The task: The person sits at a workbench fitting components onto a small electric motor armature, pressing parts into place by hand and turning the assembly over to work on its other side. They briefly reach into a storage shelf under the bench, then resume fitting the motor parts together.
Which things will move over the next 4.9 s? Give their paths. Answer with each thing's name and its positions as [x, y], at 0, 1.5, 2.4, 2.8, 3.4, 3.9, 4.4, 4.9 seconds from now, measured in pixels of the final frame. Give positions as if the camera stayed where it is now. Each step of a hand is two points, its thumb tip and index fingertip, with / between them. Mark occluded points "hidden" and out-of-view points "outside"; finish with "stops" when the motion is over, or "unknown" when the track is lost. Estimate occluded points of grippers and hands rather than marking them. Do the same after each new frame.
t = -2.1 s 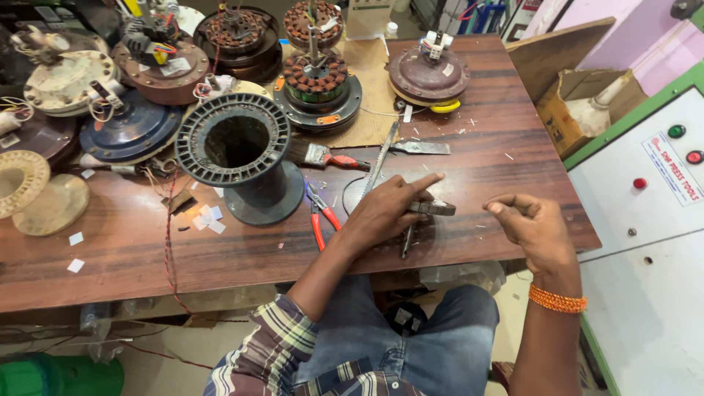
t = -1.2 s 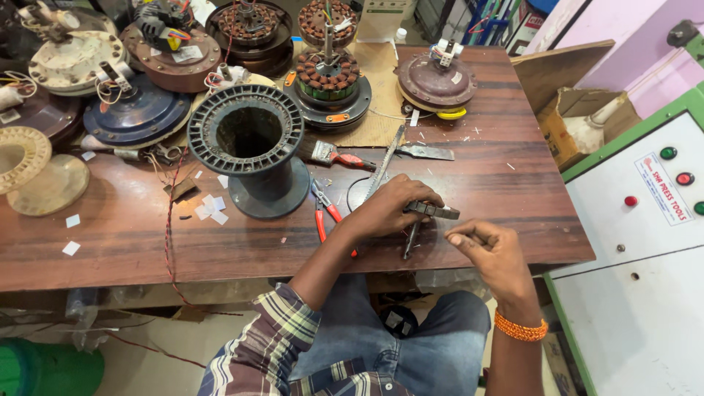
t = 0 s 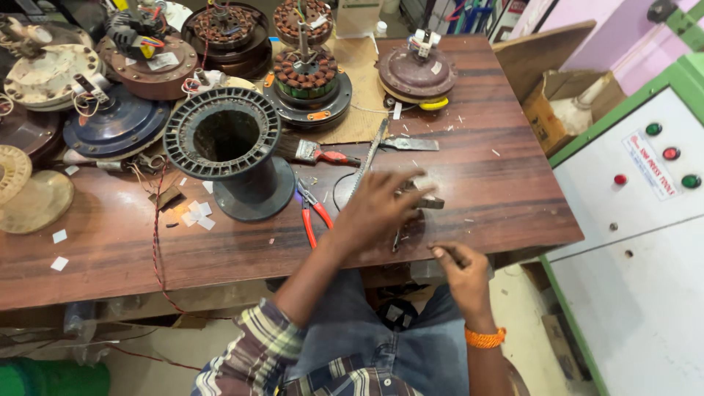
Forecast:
round slotted motor armature with shaft and white inserts: [416, 201] [404, 195] [415, 175] [416, 173] [412, 174] [409, 174] [404, 174] [413, 178]
left hand: [406, 223]/[420, 196] [406, 206]/[415, 187] [407, 195]/[417, 156] [397, 195]/[417, 156] [398, 193]/[411, 150] [396, 192]/[405, 146] [393, 192]/[405, 146] [416, 193]/[416, 168]
right hand: [437, 251]/[433, 248] [437, 211]/[421, 207] [442, 204]/[424, 207] [434, 222]/[419, 226] [444, 198]/[431, 213] [434, 216]/[418, 226] [435, 182]/[419, 192] [440, 174]/[422, 182]

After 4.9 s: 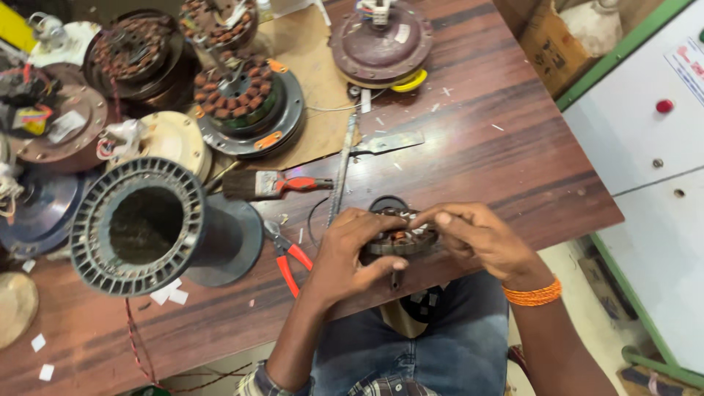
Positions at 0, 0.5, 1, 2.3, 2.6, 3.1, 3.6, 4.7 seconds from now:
round slotted motor armature with shaft and white inserts: [398, 236] [415, 227] [429, 211] [411, 234] [408, 228] [406, 229] [408, 228] [402, 253]
left hand: [405, 262]/[400, 218] [422, 220]/[418, 217] [437, 205]/[436, 196] [413, 261]/[421, 217] [414, 250]/[409, 228] [414, 253]/[400, 235] [415, 251]/[405, 234] [406, 258]/[408, 240]
right hand: [438, 215]/[415, 225] [437, 196]/[432, 199] [477, 176]/[474, 173] [435, 231]/[436, 227] [434, 225]/[435, 221] [443, 223]/[439, 217] [427, 214]/[425, 207] [438, 262]/[434, 259]

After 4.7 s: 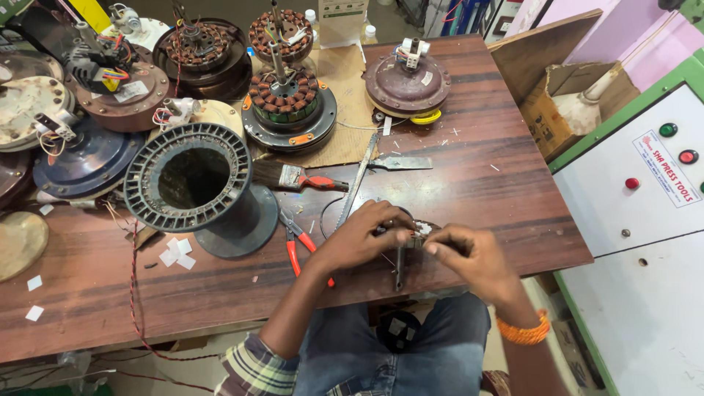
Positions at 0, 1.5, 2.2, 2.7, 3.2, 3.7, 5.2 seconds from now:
round slotted motor armature with shaft and white inserts: [404, 234] [414, 245] [407, 244] [402, 239] [401, 241] [417, 245] [417, 301]
left hand: [407, 236]/[409, 227] [417, 266]/[431, 237] [413, 228]/[416, 220] [408, 234]/[406, 223] [406, 240]/[418, 216] [416, 263]/[415, 212] [409, 299]/[380, 286]
right hand: [431, 249]/[427, 247] [427, 268]/[424, 266] [431, 270]/[423, 266] [422, 284]/[419, 277] [416, 298]/[415, 288] [437, 328]/[458, 298] [419, 369]/[440, 307]

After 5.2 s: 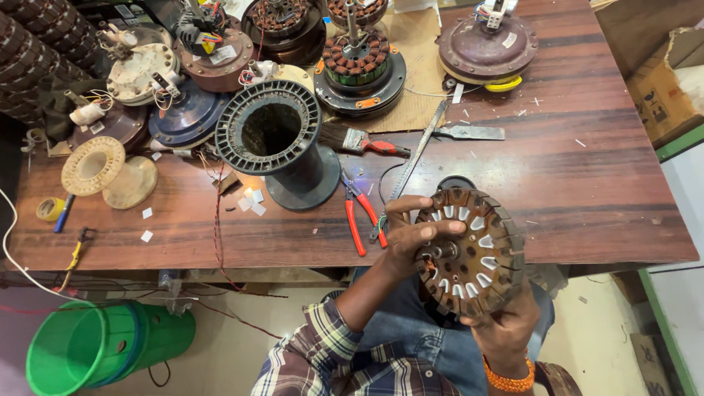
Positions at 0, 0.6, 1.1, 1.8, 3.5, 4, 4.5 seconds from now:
round slotted motor armature with shaft and white inserts: [468, 253] [482, 244] [488, 249] [439, 292] hidden [319, 283] [334, 325]
left hand: [460, 252]/[432, 228] [476, 245]/[440, 216] [468, 240]/[468, 223] [416, 291]/[433, 223] unknown
right hand: [463, 316]/[492, 266] [479, 277]/[526, 253] [500, 279]/[523, 245] [484, 309]/[466, 250] unknown

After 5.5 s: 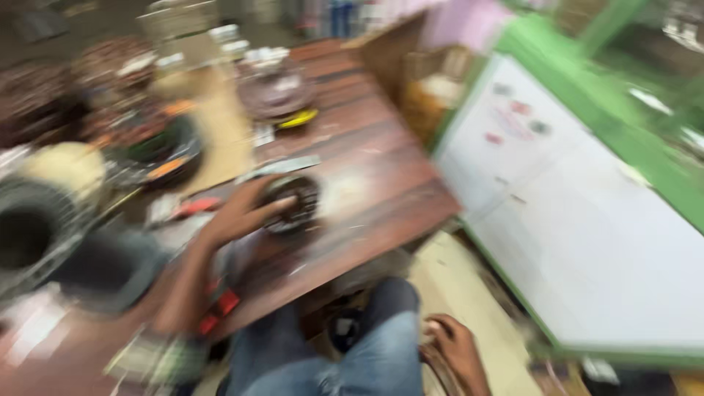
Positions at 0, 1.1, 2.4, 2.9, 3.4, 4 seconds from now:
round slotted motor armature with shaft and white inserts: [289, 204] hidden hidden hidden hidden [285, 222]
left hand: [286, 204]/[290, 181] outside outside outside outside outside
right hand: [430, 322]/[425, 318] outside unknown

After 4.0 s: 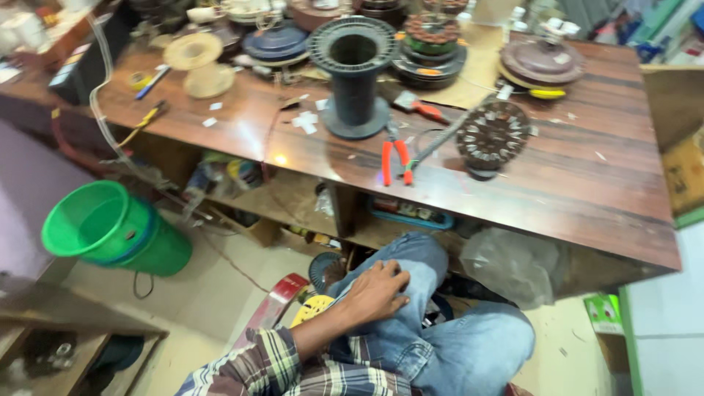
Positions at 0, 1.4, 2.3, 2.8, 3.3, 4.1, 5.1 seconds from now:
round slotted motor armature with shaft and white inserts: [493, 134] [493, 134] [484, 136] [490, 142] [503, 143] [488, 149] [486, 149]
left hand: [406, 302]/[404, 283] [354, 195]/[356, 184] [474, 111]/[484, 89] [480, 125]/[500, 97] [487, 123]/[504, 89] [483, 109]/[498, 97] [479, 112]/[498, 102]
right hand: [451, 342]/[447, 336] [444, 175]/[452, 172] [520, 128]/[537, 115] [500, 114]/[513, 95] [530, 118]/[535, 115] [513, 152]/[528, 144] [498, 134]/[500, 127]

